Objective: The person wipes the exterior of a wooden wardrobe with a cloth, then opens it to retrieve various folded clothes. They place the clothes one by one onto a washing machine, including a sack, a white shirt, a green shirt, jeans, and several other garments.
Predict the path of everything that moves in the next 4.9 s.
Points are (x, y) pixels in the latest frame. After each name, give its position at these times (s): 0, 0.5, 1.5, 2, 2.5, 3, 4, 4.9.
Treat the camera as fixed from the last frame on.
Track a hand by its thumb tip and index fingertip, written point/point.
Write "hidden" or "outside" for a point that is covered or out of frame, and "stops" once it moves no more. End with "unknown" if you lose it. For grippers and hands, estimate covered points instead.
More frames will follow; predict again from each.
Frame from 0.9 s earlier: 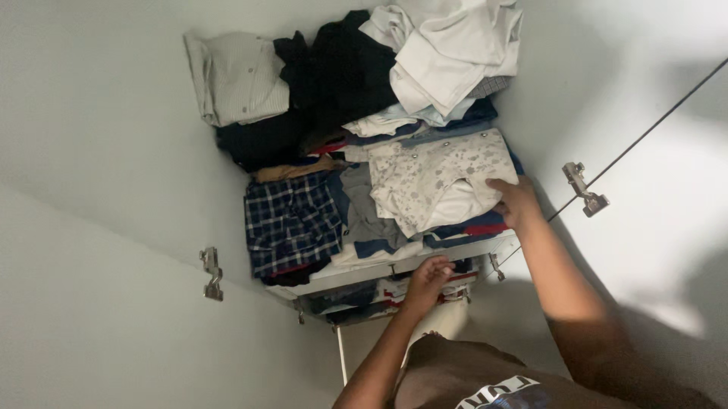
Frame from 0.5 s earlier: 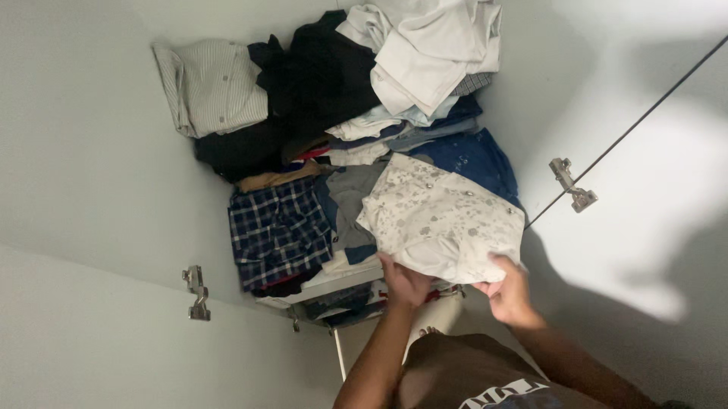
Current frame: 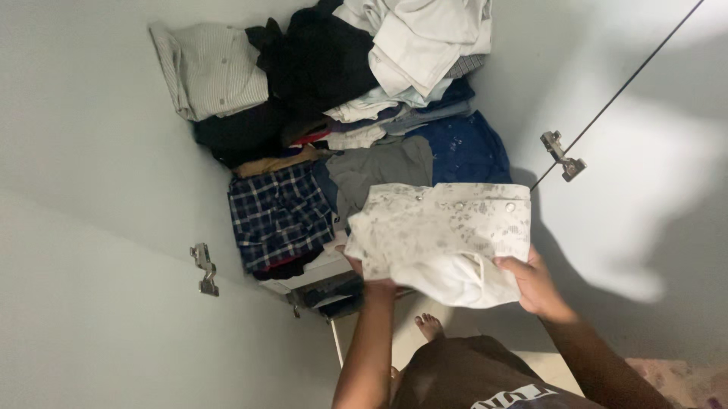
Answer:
white patterned folded shirt: (441, 241) (379, 298) outside outside outside outside stops
left hand: (336, 251)/(375, 212) (310, 358)/(331, 317) outside outside outside outside outside (316, 345)/(318, 335)
right hand: (498, 262)/(498, 239) (432, 261)/(418, 240) outside outside outside outside (343, 390)/(338, 384) (265, 260)/(248, 236)

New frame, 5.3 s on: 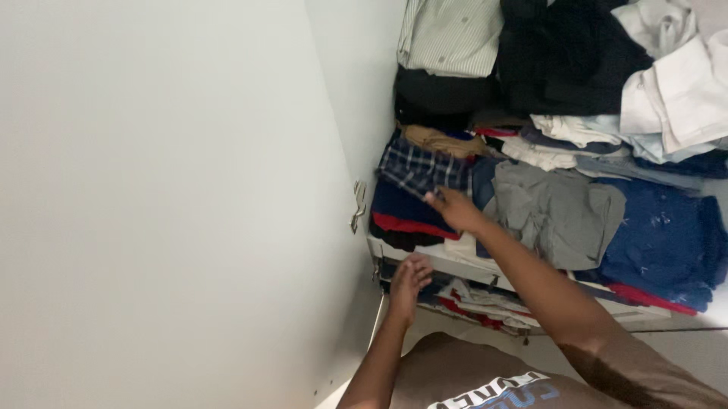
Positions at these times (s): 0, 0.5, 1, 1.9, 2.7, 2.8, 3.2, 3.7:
blue plaid folded shirt: (424, 169) (403, 267) (404, 326) outside outside outside stops
left hand: (407, 260)/(416, 254) (373, 249)/(407, 242) (341, 321)/(382, 304) outside outside outside outside outside
right hand: (427, 195)/(437, 196) (436, 263)/(440, 241) (433, 290)/(424, 269) outside outside outside outside outside

